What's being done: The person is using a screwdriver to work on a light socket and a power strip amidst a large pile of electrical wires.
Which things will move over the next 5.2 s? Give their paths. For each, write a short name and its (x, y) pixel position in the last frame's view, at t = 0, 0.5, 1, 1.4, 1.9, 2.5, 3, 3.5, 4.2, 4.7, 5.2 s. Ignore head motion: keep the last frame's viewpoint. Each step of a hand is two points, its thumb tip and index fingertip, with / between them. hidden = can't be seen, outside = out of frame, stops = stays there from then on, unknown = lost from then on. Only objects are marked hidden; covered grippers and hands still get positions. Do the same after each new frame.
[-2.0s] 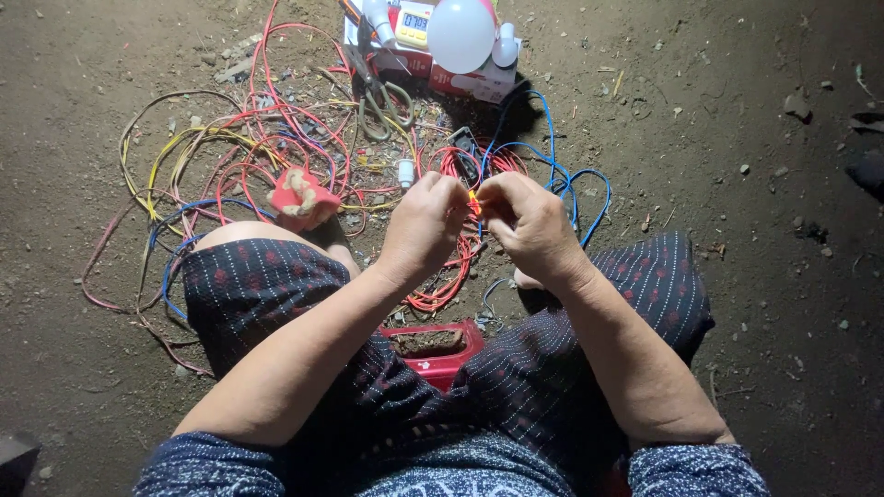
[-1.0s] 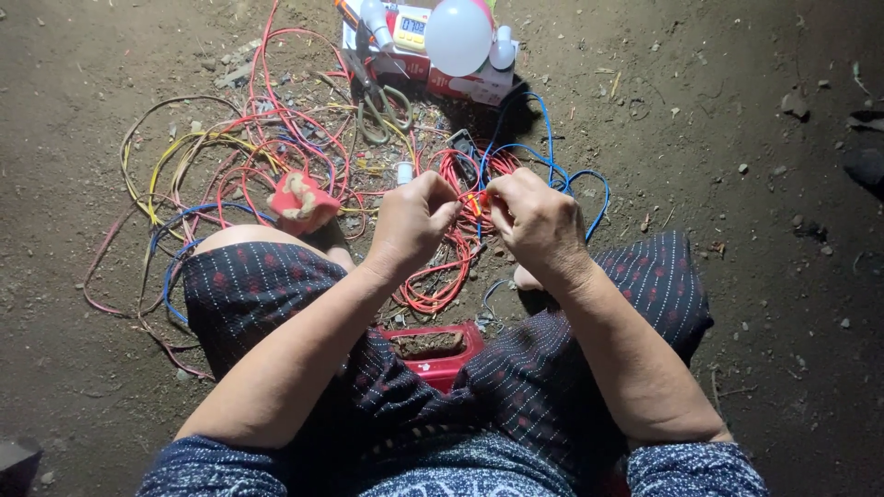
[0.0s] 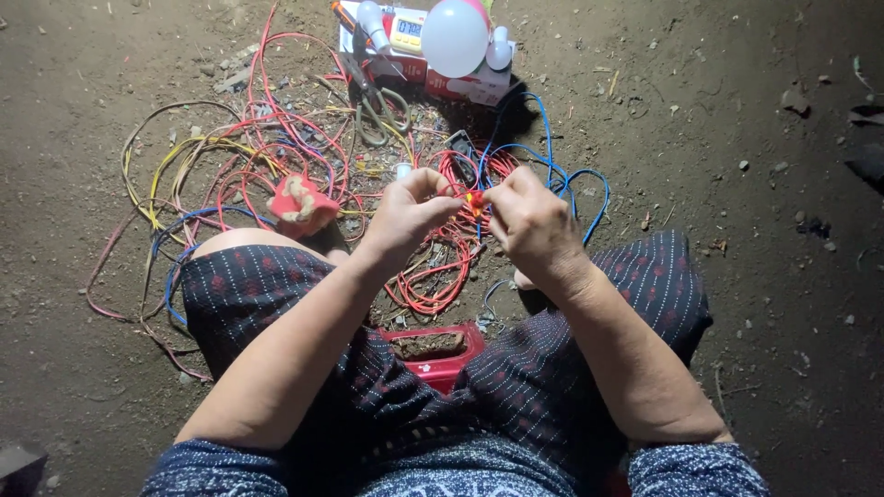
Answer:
red light socket with small yellow bulb: (475, 203) (488, 241) (486, 240) (476, 254) (477, 246) (477, 236) (474, 219) (484, 216) (466, 192) (484, 162) (469, 164)
left hand: (461, 206)/(453, 200) (474, 224)/(479, 210) (480, 214)/(475, 198) (470, 209)/(468, 206) (471, 214)/(467, 205) (463, 202)/(467, 205) (467, 207)/(465, 204) (479, 224)/(475, 216) (467, 217)/(461, 213) (477, 210)/(463, 206) (480, 211)/(473, 233)
right hand: (492, 200)/(487, 202) (476, 205)/(465, 204) (484, 205)/(475, 198) (480, 205)/(473, 191) (480, 202)/(475, 199) (466, 206)/(481, 205) (476, 200)/(480, 204) (492, 209)/(502, 212) (484, 199)/(498, 206) (474, 184)/(466, 191) (478, 187)/(468, 197)

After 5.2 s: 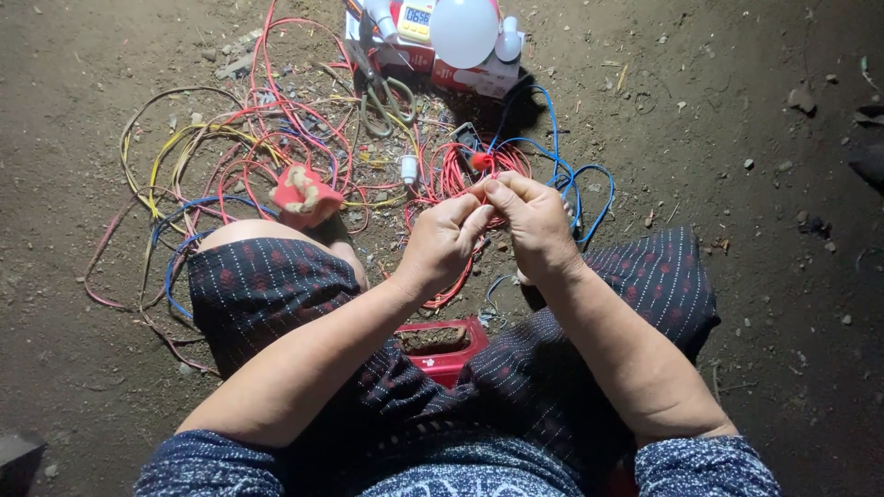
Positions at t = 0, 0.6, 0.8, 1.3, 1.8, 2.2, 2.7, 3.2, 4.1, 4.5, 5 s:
red light socket with small yellow bulb: (479, 160) (485, 171) (496, 168) (488, 157) (500, 165) (546, 120) (445, 155) (371, 181) (444, 144) (438, 152) (433, 129)
left hand: (489, 208)/(482, 230) (485, 207)/(479, 226) (481, 209)/(476, 229) (483, 216)/(476, 234) (498, 214)/(483, 230) (491, 207)/(488, 210) (441, 159)/(451, 141) (393, 133)/(394, 136) (335, 100)/(312, 87) (349, 103)/(327, 88) (352, 106)/(333, 90)
right hand: (489, 184)/(478, 194) (484, 181)/(479, 186) (482, 189)/(479, 186) (471, 192)/(477, 211) (486, 176)/(483, 200) (526, 157)/(514, 171) (469, 231)/(471, 225) (441, 243)/(436, 245) (479, 178)/(481, 176) (457, 174)/(458, 168) (451, 203)/(451, 201)

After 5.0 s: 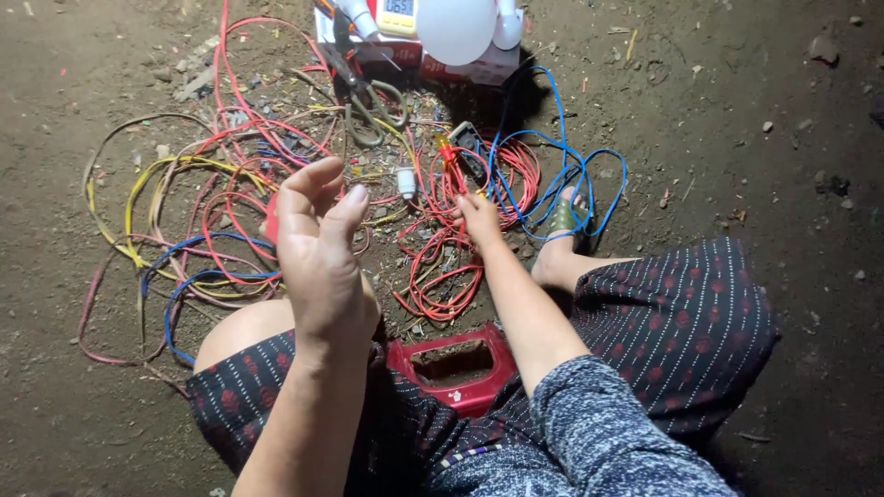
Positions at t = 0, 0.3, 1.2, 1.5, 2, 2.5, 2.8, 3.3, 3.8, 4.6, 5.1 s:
yellow-handled screwdriver: (481, 195) (481, 195) (487, 174) (504, 175) (540, 141) (491, 108) (534, 141) outside outside hidden hidden
beige power strip: (468, 148) (468, 148) (468, 148) (468, 148) (468, 148) (466, 129) (501, 149) (604, 454) (488, 494) outside (425, 496)
left hand: (367, 188)/(335, 160) (391, 188)/(362, 158) (415, 189)/(406, 156) (419, 195)/(409, 160) (428, 204)/(418, 170) (443, 211)/(440, 182) (431, 229)/(431, 198) (407, 356)/(483, 305) (390, 375)/(441, 309) (424, 449)/(400, 368) (434, 395)/(414, 331)
right hand: (459, 198)/(458, 195) (459, 198)/(459, 202) (481, 194)/(487, 186) (501, 194)/(506, 186) (532, 161)/(537, 150) (450, 145)/(479, 132) (480, 158)/(508, 149) (569, 355)/(585, 349) (550, 472)/(571, 470) outside outside

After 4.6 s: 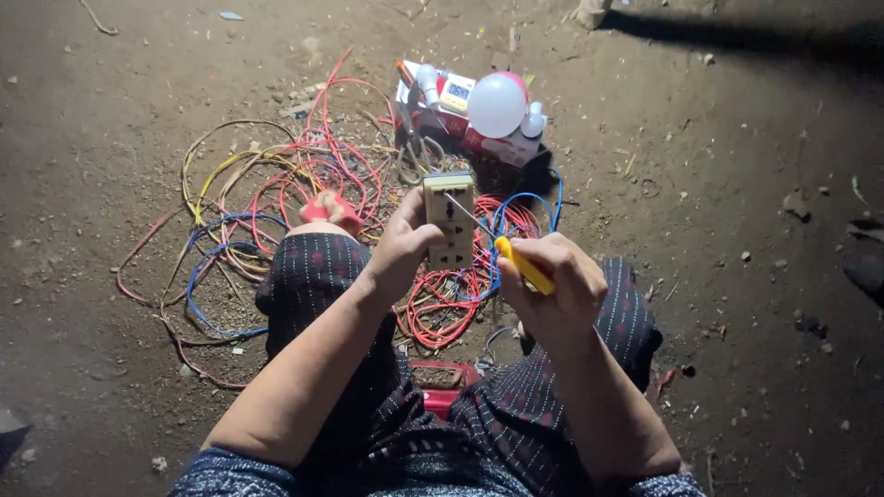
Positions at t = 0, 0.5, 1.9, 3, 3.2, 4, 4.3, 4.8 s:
yellow-handled screwdriver: (519, 262) (503, 254) (519, 236) (521, 229) (543, 233) (513, 244) (515, 249) (518, 251)
beige power strip: (449, 221) (491, 192) (503, 229) (500, 229) (495, 229) (499, 221) stops
left hand: (449, 245)/(451, 196) (455, 242)/(455, 201) (463, 272)/(465, 250) stops
right hand: (498, 256)/(511, 243) (487, 243)/(498, 237) (501, 235)/(502, 226) (502, 226)/(505, 226) (523, 228)/(522, 228) (495, 242)/(492, 233) (495, 244)/(495, 237) (500, 247)/(500, 237)

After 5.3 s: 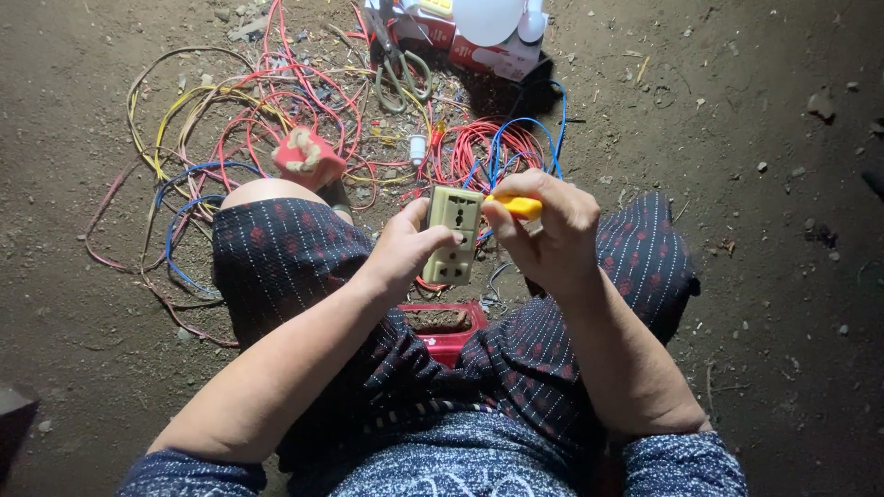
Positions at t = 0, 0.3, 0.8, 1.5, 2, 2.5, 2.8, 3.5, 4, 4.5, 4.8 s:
yellow-handled screwdriver: (514, 206) (521, 215) (576, 177) (550, 198) (503, 240) (471, 264) (494, 254) (512, 247) (542, 227) (539, 193) (539, 197)
beige power strip: (452, 236) (449, 226) (458, 219) (458, 232) (458, 226) (457, 224) (458, 229) (460, 235) (445, 220) (446, 229) (449, 228)
left hand: (458, 240)/(455, 212) (463, 229)/(451, 205) (456, 247)/(461, 208) (463, 232)/(453, 208) (464, 225)/(449, 206) (464, 224)/(448, 202) (468, 230)/(450, 205) (463, 228)/(450, 208) (431, 195)/(432, 200) (429, 191)/(434, 204) (426, 194)/(433, 208)
right hand: (489, 202)/(491, 195) (489, 209)/(494, 199) (566, 171)/(559, 179) (524, 190)/(523, 187) (480, 230)/(479, 218) (461, 242)/(459, 236) (476, 237)/(478, 226) (484, 235)/(486, 224) (517, 225)/(518, 219) (519, 189)/(520, 187) (511, 190)/(516, 196)

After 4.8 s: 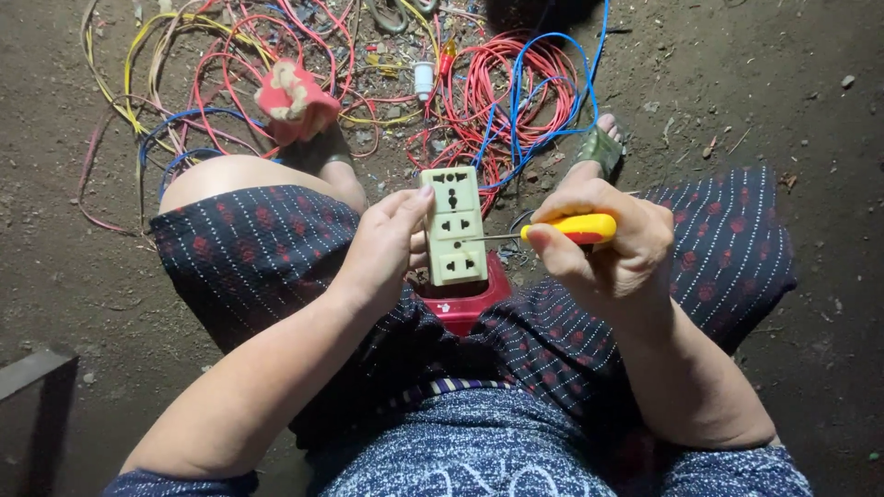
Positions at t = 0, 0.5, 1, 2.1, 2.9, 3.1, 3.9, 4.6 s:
yellow-handled screwdriver: (562, 231) (526, 247) (530, 274) (572, 334) (508, 247) (507, 251) (568, 243) (585, 267)
beige power strip: (453, 225) (443, 212) (424, 196) (523, 252) (440, 212) (450, 178) (441, 207) (437, 198)
left hand: (422, 189)/(434, 196) (434, 195)/(424, 189) (425, 177)/(405, 175) (565, 286)/(529, 195) (436, 120)/(444, 146) (477, 170)/(471, 134) (380, 121)/(451, 149) (373, 121)/(437, 134)
right hand: (523, 222)/(530, 227) (489, 233)/(503, 230) (492, 277)/(483, 264) (558, 317)/(554, 342) (511, 248)/(506, 254) (510, 252)/(509, 252) (546, 240)/(530, 239) (559, 271)/(551, 266)

